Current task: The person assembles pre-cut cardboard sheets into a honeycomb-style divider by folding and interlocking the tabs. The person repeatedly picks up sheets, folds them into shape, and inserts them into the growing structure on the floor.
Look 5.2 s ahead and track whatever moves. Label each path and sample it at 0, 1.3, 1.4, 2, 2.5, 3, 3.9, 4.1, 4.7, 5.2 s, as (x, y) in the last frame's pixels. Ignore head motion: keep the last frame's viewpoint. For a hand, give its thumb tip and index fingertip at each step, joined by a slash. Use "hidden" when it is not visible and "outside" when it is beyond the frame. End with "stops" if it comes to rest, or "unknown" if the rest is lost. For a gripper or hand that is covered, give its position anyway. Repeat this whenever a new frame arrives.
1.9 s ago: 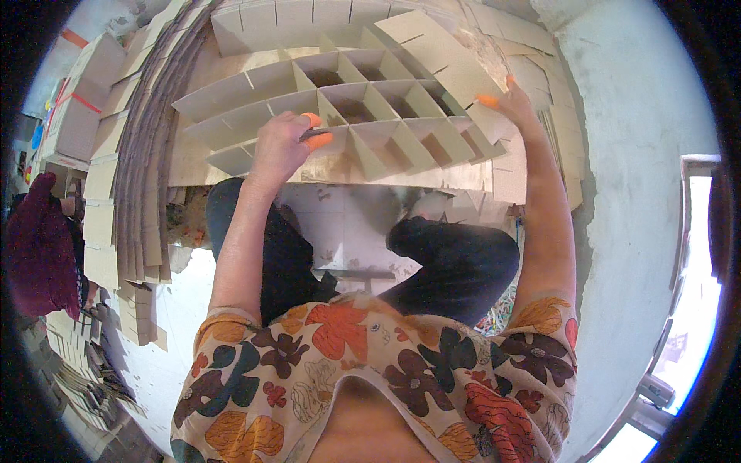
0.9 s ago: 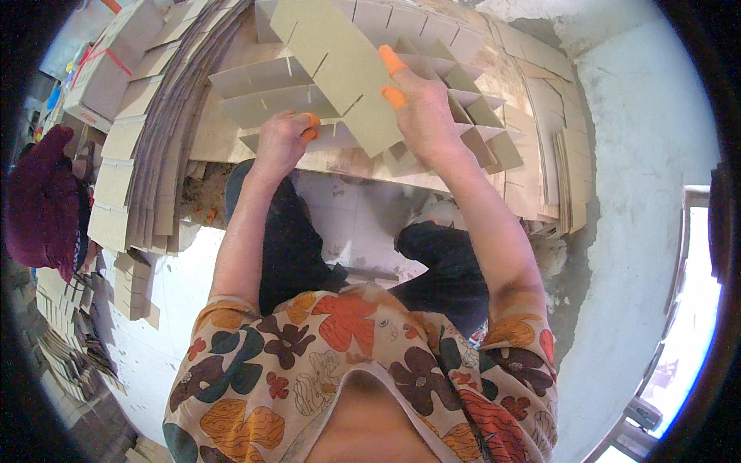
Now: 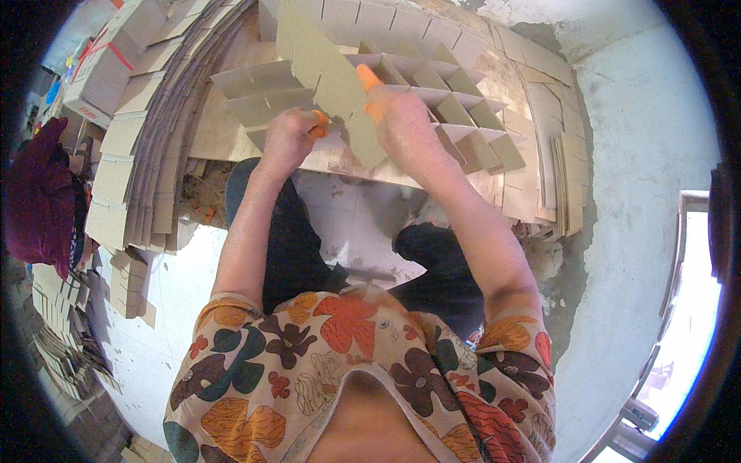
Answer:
assembled cardboard divider grid: (373, 106) (408, 110) (408, 111) (391, 110) (371, 111) (371, 108) (368, 101) (366, 101) (370, 110) (399, 84)
short slotted cardboard sheet: (330, 83) (308, 107) (308, 107) (308, 107) hidden hidden hidden hidden hidden hidden
short slotted cardboard sheet: hidden (512, 171) (514, 169) (583, 158) (313, 78) (280, 81) (275, 90) (280, 103) (297, 123) hidden
left hand: (321, 132)/(320, 123) (303, 126)/(308, 116) (305, 127)/(308, 116) (290, 140)/(280, 111) (268, 136)/(266, 127) (271, 132)/(271, 124) (276, 133)/(275, 125) (277, 131)/(276, 123) (297, 126)/(305, 72) (272, 86)/(285, 69)
right hand: (377, 113)/(376, 101) (514, 204)/(534, 201) (521, 203)/(535, 202) (590, 159)/(601, 154) (353, 123)/(361, 60) (317, 120)/(315, 65) (315, 127)/(304, 92) (315, 145)/(305, 119) (408, 80)/(437, 59) (445, 121)/(442, 85)

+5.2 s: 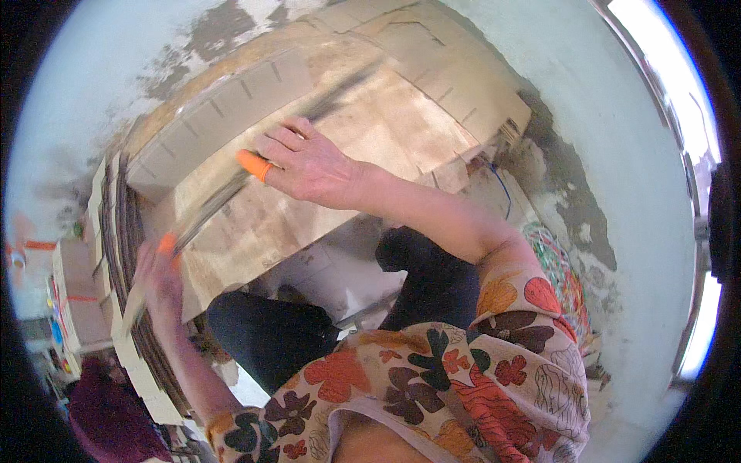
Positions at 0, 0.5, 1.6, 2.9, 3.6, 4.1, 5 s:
assembled cardboard divider grid: (241, 176) (133, 284) hidden hidden hidden hidden hidden
stack of short slotted cardboard sheets: hidden (465, 82) (467, 101) (434, 118) stops
short slotted cardboard sheet: hidden hidden hidden (352, 85) (301, 132) (285, 137) (312, 64)
left hand: (171, 257)/(167, 240) (125, 332)/(115, 337) (447, 158)/(440, 127) (294, 152)/(291, 147) (218, 166)/(216, 155) (196, 143)/(197, 136) (237, 78)/(237, 72)
right hand: (289, 176)/(254, 159) (475, 115)/(492, 90) (513, 117)/(513, 128) (485, 136)/(504, 125) (364, 159)/(363, 123) (362, 135)/(359, 112) (342, 117)/(353, 77)

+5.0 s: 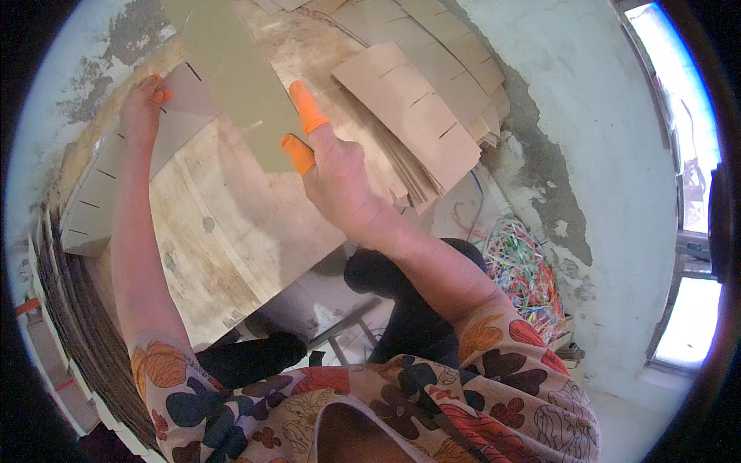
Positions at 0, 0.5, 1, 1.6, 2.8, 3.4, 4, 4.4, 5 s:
short slotted cardboard sheet: (237, 75) (270, 72) (262, 78) (246, 74) (241, 66) (221, 73) (240, 73) (235, 83) (245, 81)
long slotted cardboard strip: (133, 156) (153, 209) (173, 198) (184, 207) (239, 207) (229, 224) (238, 227) (238, 229) (246, 229)
long slotted cardboard strip: hidden hidden hidden hidden (136, 155) (132, 214) (155, 207) (202, 208) (209, 198)
left hand: (156, 91)/(156, 82) (212, 130)/(209, 124) (219, 138)/(219, 137) (247, 150)/(246, 149) (171, 95)/(170, 83) (189, 119)/(188, 117) (218, 118)/(213, 117) (177, 102)/(160, 91) (152, 90)/(147, 83)
right hand: (289, 149)/(301, 90) (311, 129)/(327, 70) (309, 129)/(320, 72) (308, 154)/(292, 104) (311, 142)/(298, 91) (310, 151)/(286, 100) (314, 154)/(288, 108) (312, 164)/(299, 117) (331, 161)/(313, 111)

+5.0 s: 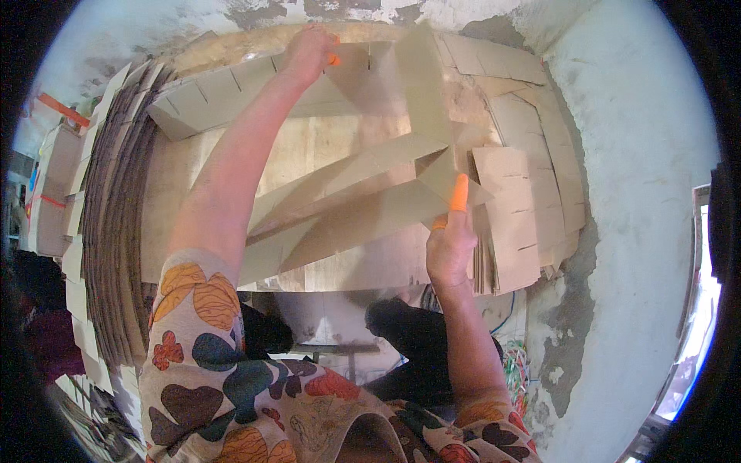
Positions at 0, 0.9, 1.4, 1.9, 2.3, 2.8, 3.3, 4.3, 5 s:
short slotted cardboard sheet: (428, 116) (434, 145) (442, 150) (439, 146) (410, 125) (417, 110) (421, 120) (430, 161) (414, 235)
long slotted cardboard strip: (347, 226) (294, 238) (308, 232) (295, 248) (324, 239) (348, 221) (342, 225) (330, 253) (301, 277)
long slotted cardboard strip: (336, 179) (273, 238) (280, 237) (253, 237) (289, 211) (331, 168) (325, 174) (316, 219) (278, 268)
long slotted cardboard strip: (278, 87) hidden hidden (46, 315) hidden hidden hidden hidden hidden
long slotted cardboard strip: hidden (253, 104) (253, 104) (253, 104) (253, 104) (276, 89) (279, 110) (280, 130) (252, 184)
right hand: (447, 222)/(464, 178) (441, 201)/(458, 172) (452, 199)/(464, 169) (451, 207)/(468, 170) (437, 213)/(450, 169) (440, 203)/(455, 161) (438, 206)/(451, 163) (447, 236)/(450, 198) (469, 249)/(474, 240)

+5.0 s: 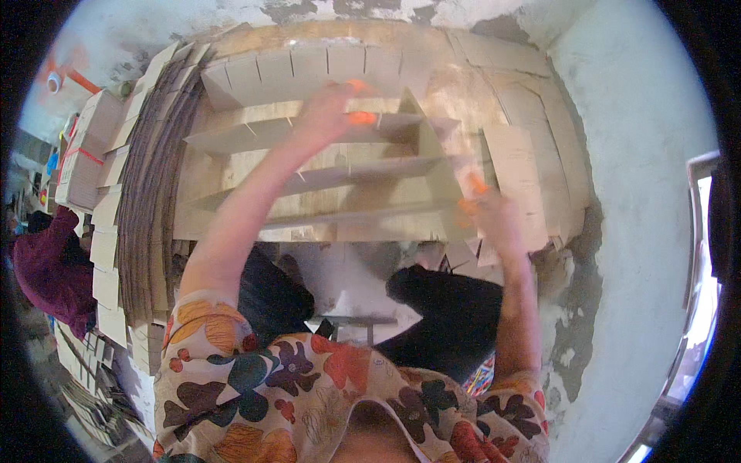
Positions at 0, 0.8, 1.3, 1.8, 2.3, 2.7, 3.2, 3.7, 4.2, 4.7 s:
short slotted cardboard sheet: (433, 153) (441, 175) stops
long slotted cardboard strip: (336, 216) (357, 217) (336, 201) (330, 206) (327, 200) (329, 197) (333, 188) (341, 193) stops
long slotted cardboard strip: (330, 176) (299, 177) (299, 177) (299, 177) (299, 177) (299, 177) (299, 177) (314, 167) (317, 162) (327, 158)
short slotted cardboard sheet: (515, 183) (518, 175) (503, 160) (436, 152) (413, 154) (411, 153) (401, 145) (406, 147) (405, 159) (395, 146)
left hand: (369, 117)/(361, 90) (329, 217)/(324, 188) (347, 208)/(338, 196) (349, 211)/(341, 202) (357, 202)/(347, 193) (355, 197)/(343, 187) (355, 191)/(343, 183) (368, 165)/(361, 152) (360, 151)/(374, 142) (332, 113)/(333, 101)
right hand: (479, 200)/(484, 194) (519, 217)/(521, 214) (530, 172)/(541, 135) (473, 172)/(477, 128) (438, 181)/(433, 139) (432, 179)/(429, 151) (431, 178)/(416, 127) (439, 199)/(424, 146) (432, 205)/(417, 171) (434, 205)/(419, 168)

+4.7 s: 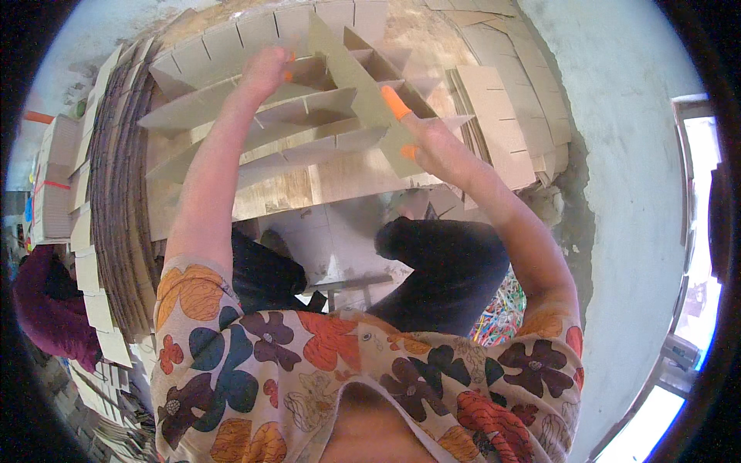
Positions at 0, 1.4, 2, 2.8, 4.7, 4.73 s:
short slotted cardboard sheet: (361, 95) (380, 122) (380, 122) hidden hidden hidden
short slotted cardboard sheet: (494, 125) (499, 117) (532, 82) (404, 100) (328, 104) (322, 100)
left hand: (291, 73)/(291, 61) (261, 142)/(255, 116) (323, 144)/(308, 115) (177, 183)/(171, 176) (356, 139)/(348, 132) (356, 138)/(347, 132)
right hand: (411, 151)/(391, 114) (498, 150)/(499, 149) (561, 95)/(562, 100) (437, 90)/(448, 42) (363, 91)/(341, 63) (360, 87)/(339, 60)

